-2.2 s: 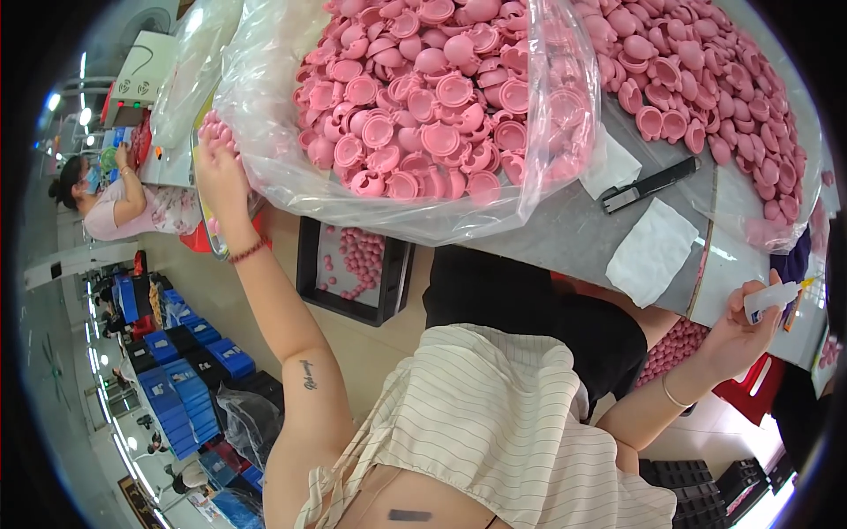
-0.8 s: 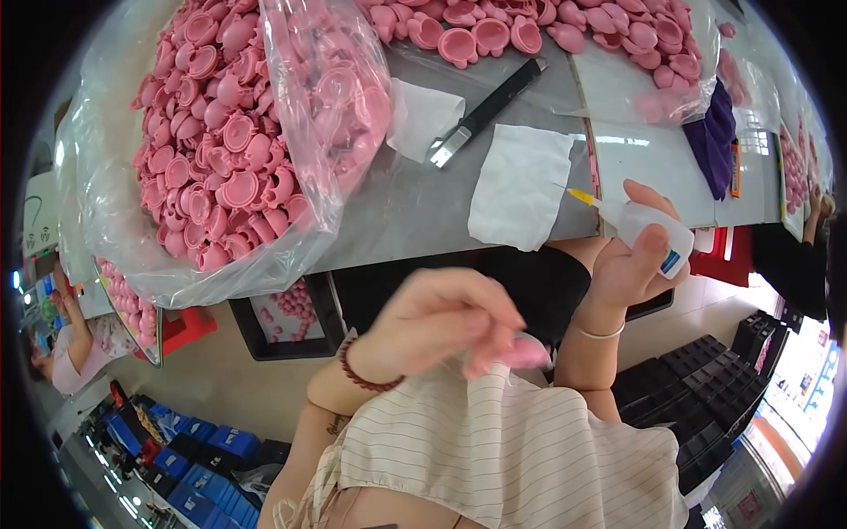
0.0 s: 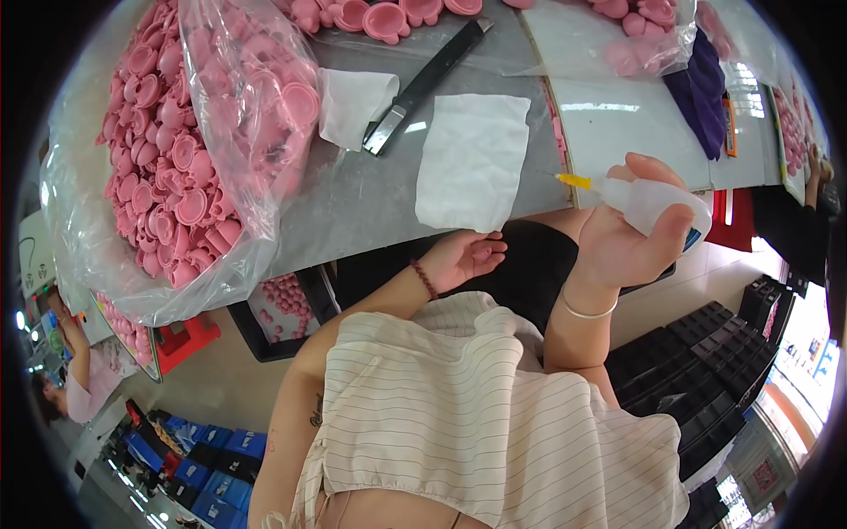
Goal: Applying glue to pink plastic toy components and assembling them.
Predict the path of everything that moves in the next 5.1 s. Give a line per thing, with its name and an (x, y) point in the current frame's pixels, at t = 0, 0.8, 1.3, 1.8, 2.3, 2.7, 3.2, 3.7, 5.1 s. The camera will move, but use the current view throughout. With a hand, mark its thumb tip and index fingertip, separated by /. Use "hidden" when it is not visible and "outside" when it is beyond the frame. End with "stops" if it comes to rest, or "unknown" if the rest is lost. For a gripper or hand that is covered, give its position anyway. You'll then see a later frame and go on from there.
glue bottle with yellow nozzle: (654, 208) (646, 206) (653, 301) (621, 318) (606, 325) (594, 322) (590, 324) (593, 312) (679, 119)
pink toy half with stepped rim: hidden (407, 310) (463, 282) (448, 284) (461, 279) (466, 281) (463, 283) (461, 276) (354, 319)
left hand: (487, 232)/(499, 238) (419, 367)/(443, 310) (423, 290)/(449, 245) (463, 317)/(457, 247) (445, 325)/(453, 224) (450, 336)/(457, 231) (455, 338)/(453, 238) (463, 327)/(455, 243) (324, 335)/(374, 271)
right hand: (690, 219)/(641, 160) (686, 209)/(635, 162) (718, 342)/(658, 252) (693, 377)/(625, 272) (664, 404)/(598, 283) (649, 409)/(567, 304) (629, 408)/(572, 281) (627, 405)/(587, 253) (567, 54)/(578, 3)

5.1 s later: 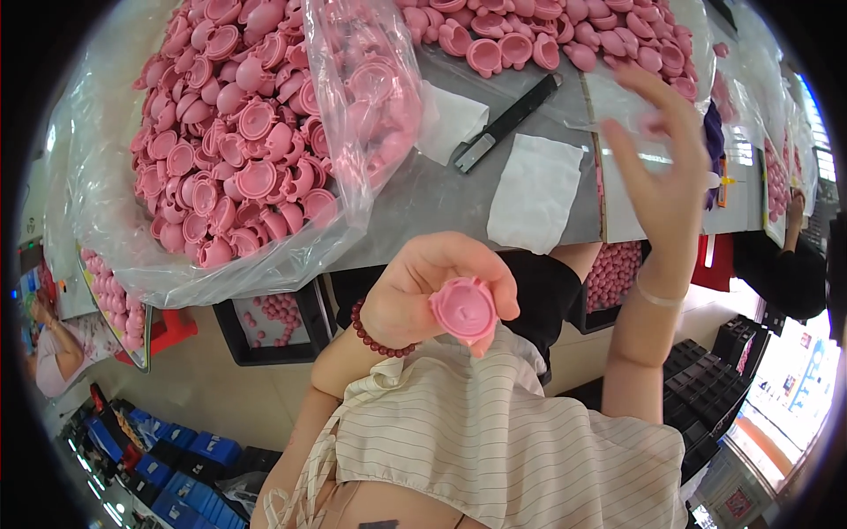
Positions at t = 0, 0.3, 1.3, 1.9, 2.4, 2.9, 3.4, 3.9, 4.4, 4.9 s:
pink toy half with stepped rim: (466, 309) (476, 292) (546, 277) (489, 246) (492, 237) (515, 257) (542, 278) (551, 287) (545, 296) (556, 312)
pink domed toy half: (545, 52) (557, 52) (553, 230) (504, 197) (630, 191) (637, 197) (554, 283) (559, 293) (553, 307) (564, 321)
large white tissue: (535, 193) (535, 193) (535, 193) (542, 176) (545, 188) stops
left hand: (424, 325)/(494, 268) (432, 321)/(476, 239) (537, 314)/(543, 243) (489, 283)/(477, 204) (486, 274)/(470, 193) (511, 297)/(492, 203) (538, 313)/(547, 238) (545, 321)/(552, 244) (553, 326)/(563, 253) (558, 352)/(563, 266)
right hand: (633, 124)/(651, 89) (553, 55)/(557, 24) (616, 236)/(629, 211) (537, 240)/(546, 198) (639, 194)/(635, 175) (644, 218)/(654, 201) (554, 301)/(590, 281) (538, 308)/(585, 274) (569, 325)/(550, 277) (586, 324)/(556, 291)

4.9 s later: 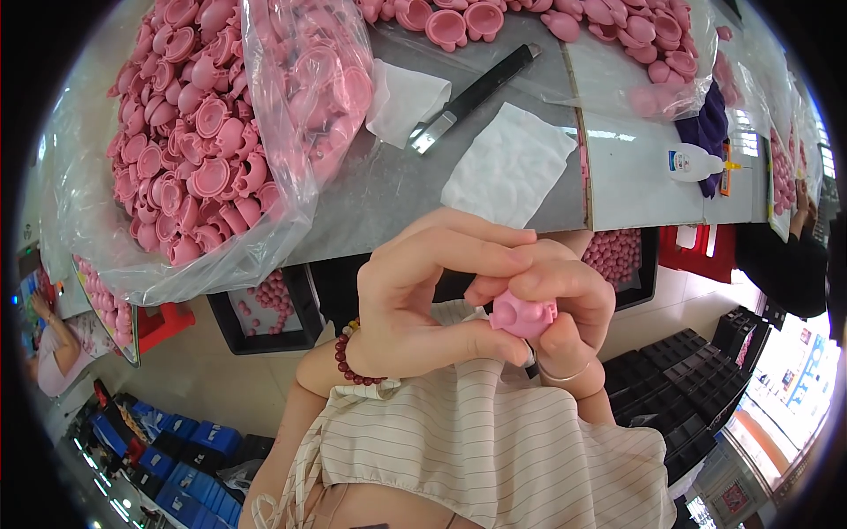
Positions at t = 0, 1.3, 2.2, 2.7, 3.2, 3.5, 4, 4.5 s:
glue bottle with yellow nozzle: (692, 163) (705, 155) (733, 219) (703, 239) (591, 260) (609, 248) (591, 264) (621, 273)
pink toy half with stepped rim: (512, 311) (260, 341) hidden hidden hidden hidden hidden hidden
pink domed toy half: (532, 317) (278, 338) hidden hidden hidden hidden hidden hidden
pink toy half with stepped rim: hidden hidden hidden (116, 233) (493, 251) (518, 260) (521, 263) (488, 248)
left hand: (518, 355)/(519, 258) (278, 327)/(224, 286) (174, 215)/(159, 194) (128, 232)/(122, 218) (481, 283)/(493, 251) (484, 271)/(506, 255) (488, 285)/(499, 241) (469, 286)/(476, 207)
right hand: (547, 326)/(512, 287) (700, 166)/(704, 170) (742, 241)/(737, 197) (709, 247)/(698, 195) (648, 281)/(590, 202) (663, 277)/(616, 193) (628, 300)/(598, 212) (649, 295)/(642, 221)

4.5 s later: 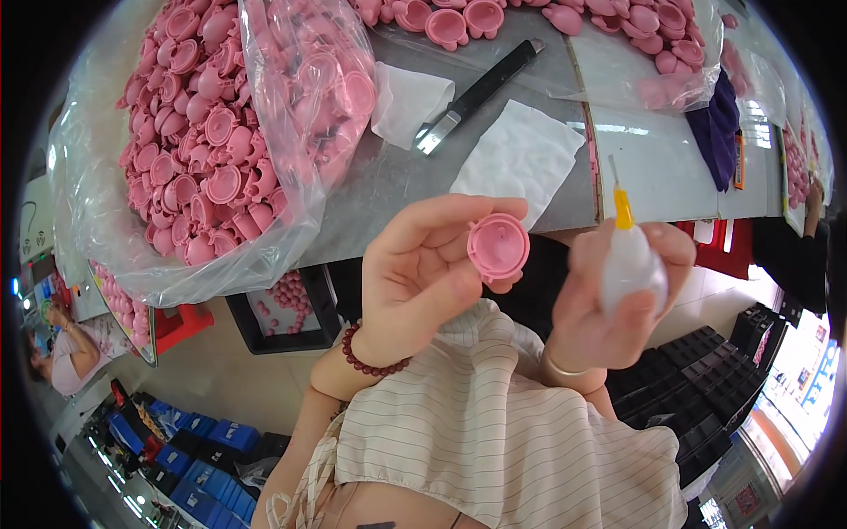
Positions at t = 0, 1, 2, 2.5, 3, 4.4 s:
glue bottle with yellow nozzle: (631, 271) (633, 351) (647, 335) (637, 347) (706, 150) (706, 150)
pink toy half with stepped rim: (498, 246) (523, 266) (511, 271) (497, 258) (478, 268) (497, 271)
left hand: (479, 284)/(484, 205) (502, 303)/(517, 223) (505, 322)/(500, 232) (484, 299)/(479, 217) (441, 305)/(484, 209) (497, 302)/(497, 225)
right hand: (660, 293)/(654, 217) (633, 447)/(617, 290) (647, 425)/(644, 271) (656, 415)/(643, 297) (710, 161)/(748, 171) (511, 295)/(534, 266)

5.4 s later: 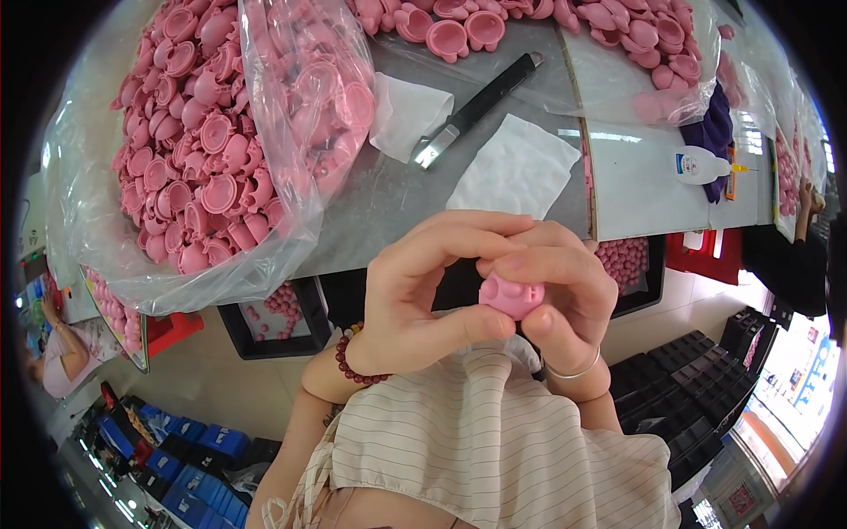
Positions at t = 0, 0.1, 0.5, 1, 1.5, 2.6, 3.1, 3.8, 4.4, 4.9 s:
glue bottle with yellow nozzle: (700, 165) (700, 165) (700, 165) (700, 165) (716, 215) (676, 268) (664, 274) (594, 300) (628, 376) (630, 378)
pink toy half with stepped rim: (500, 291) (500, 289) (500, 301) (460, 295) (111, 310) hidden hidden hidden hidden hidden
pink domed toy half: (521, 298) (518, 296) (517, 306) (494, 298) (117, 306) hidden hidden hidden hidden hidden
pink toy half with stepped rim: hidden hidden hidden hidden hidden (163, 219) (179, 199) (500, 296) (507, 286) (514, 292)
left hand: (510, 325)/(512, 244) (516, 328)/(509, 244) (520, 340)/(514, 258) (500, 361)/(489, 263) (123, 309)/(100, 316) (161, 228)/(155, 219) (179, 214)/(171, 204) (499, 334)/(498, 263) (489, 324)/(497, 247) (492, 327)/(498, 249)
right hand: (526, 310)/(505, 269) (534, 306)/(505, 270) (535, 314)/(504, 280) (726, 196)/(747, 198) (728, 201)/(719, 173) (689, 262)/(683, 211) (672, 278)/(666, 221) (601, 331)/(566, 257) (604, 471)/(619, 327) (604, 471)/(605, 318)

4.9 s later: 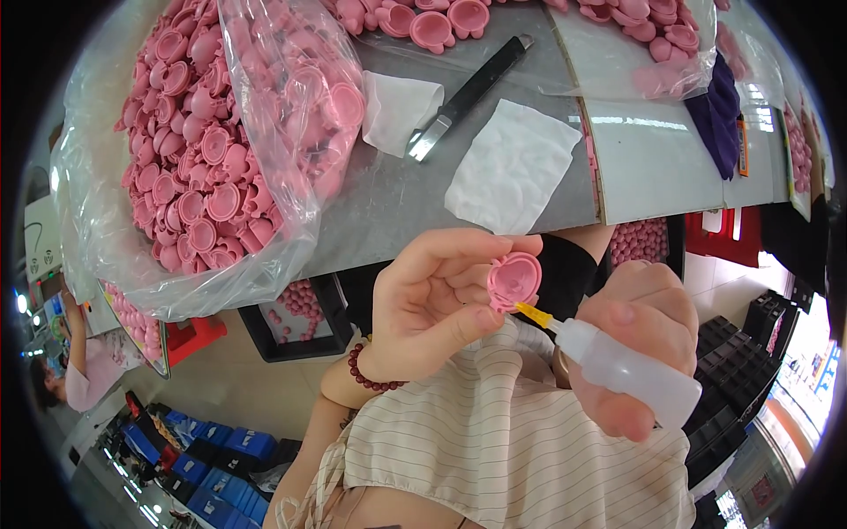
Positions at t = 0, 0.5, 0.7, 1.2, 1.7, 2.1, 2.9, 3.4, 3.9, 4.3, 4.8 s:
glue bottle with yellow nozzle: (630, 369) (639, 358) (642, 348) (638, 367) (711, 207) (686, 138) stops
pink toy half with stepped rim: (515, 280) (512, 283) (513, 287) (496, 278) (479, 274) (435, 275) (419, 295) (472, 271) (496, 288) (504, 261) (480, 295)
pink domed toy half: (467, 17) (467, 17) (467, 17) (467, 17) (467, 17) (467, 17) (631, 180) (633, 172) (521, 289) (500, 275) (498, 298)
left hand: (495, 317)/(496, 237) (493, 321)/(503, 245) (496, 324)/(504, 247) (481, 317)/(475, 246) (465, 313)/(464, 219) (384, 289)/(455, 220) (377, 328)/(410, 232) (455, 312)/(461, 223) (496, 326)/(495, 253) (510, 341)/(504, 233) (507, 352)/(485, 276)
right hand: (609, 470)/(607, 304) (630, 463)/(636, 286) (635, 455)/(640, 285) (624, 447)/(629, 301) (725, 229)/(727, 171) (706, 149)/(738, 151) (625, 155)/(621, 148) (634, 184)/(648, 158) (518, 298)/(546, 279) (524, 308)/(528, 297) (713, 225)/(725, 210)

